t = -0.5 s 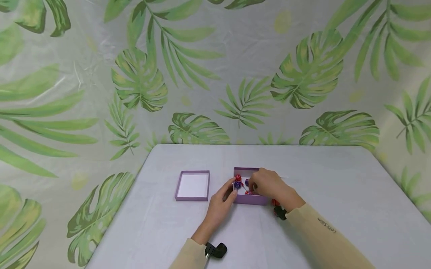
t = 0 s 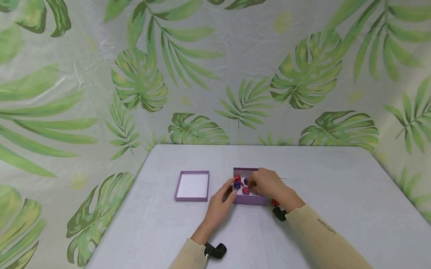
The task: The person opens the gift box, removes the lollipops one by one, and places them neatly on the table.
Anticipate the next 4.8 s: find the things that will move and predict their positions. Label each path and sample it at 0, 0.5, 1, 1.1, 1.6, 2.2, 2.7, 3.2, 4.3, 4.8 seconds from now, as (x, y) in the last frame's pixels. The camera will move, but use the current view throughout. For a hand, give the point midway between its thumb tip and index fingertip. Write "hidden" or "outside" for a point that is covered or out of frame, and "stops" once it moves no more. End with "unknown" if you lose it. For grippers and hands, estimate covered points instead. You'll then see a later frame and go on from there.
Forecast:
pink lollipop: (246, 191) (245, 186) (247, 182) (249, 182) (260, 180) (273, 177) (282, 176) (285, 178) stops
right hand: (252, 188) (253, 185) (256, 181) (257, 181) (268, 179) (281, 178) (289, 177) (293, 178) (293, 181) (300, 177)

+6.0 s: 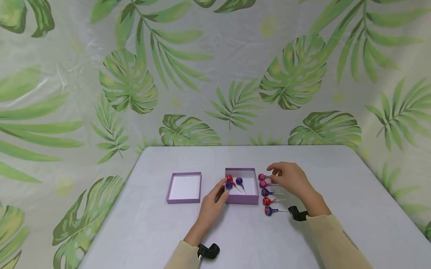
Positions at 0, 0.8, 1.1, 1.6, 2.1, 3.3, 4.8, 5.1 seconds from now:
right hand: (271, 174) (252, 174) (248, 176) (242, 178) (241, 179) (240, 183) (242, 179) (243, 176)

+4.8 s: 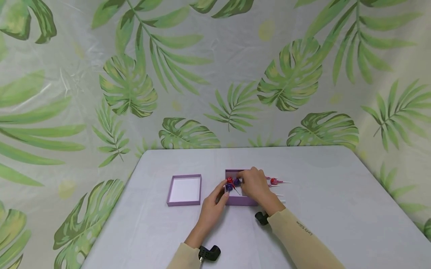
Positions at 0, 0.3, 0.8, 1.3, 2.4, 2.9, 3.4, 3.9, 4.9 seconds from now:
purple lollipop: (237, 182) (237, 179) (237, 177) (239, 174) (252, 173) (260, 176) (269, 179) (274, 184) (276, 188)
right hand: (242, 180) (243, 177) (244, 175) (246, 172) (260, 172) (268, 174) (277, 178) (282, 182) (284, 187)

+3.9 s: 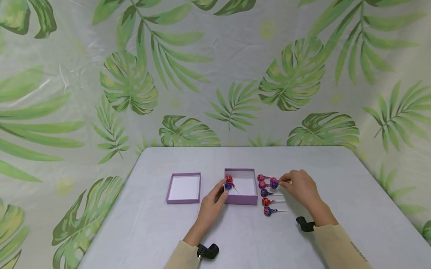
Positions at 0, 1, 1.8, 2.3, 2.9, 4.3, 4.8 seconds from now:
right hand: (281, 182) (283, 187) (285, 188) (284, 189) (287, 188) (264, 172) (250, 174)

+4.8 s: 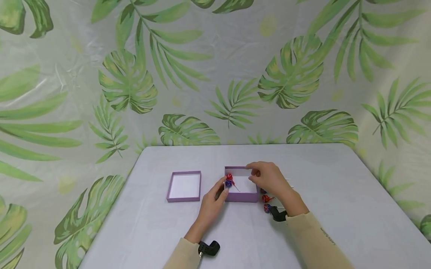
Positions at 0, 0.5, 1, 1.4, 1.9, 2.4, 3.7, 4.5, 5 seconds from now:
red lollipop: (229, 176) (229, 176) (229, 176) (229, 177) (230, 177) (230, 177) (232, 169) (238, 167) (244, 167)
right hand: (250, 172) (239, 177) (235, 178) (234, 178) (234, 179) (235, 176) (243, 171) (250, 168) (257, 168)

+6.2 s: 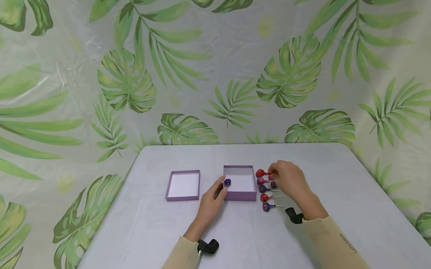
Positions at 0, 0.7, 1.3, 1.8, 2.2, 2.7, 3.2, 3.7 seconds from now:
red lollipop: (260, 173) (269, 179) (273, 187) (275, 192) stops
right hand: (273, 174) (281, 179) (285, 187) (286, 192) (287, 193) stops

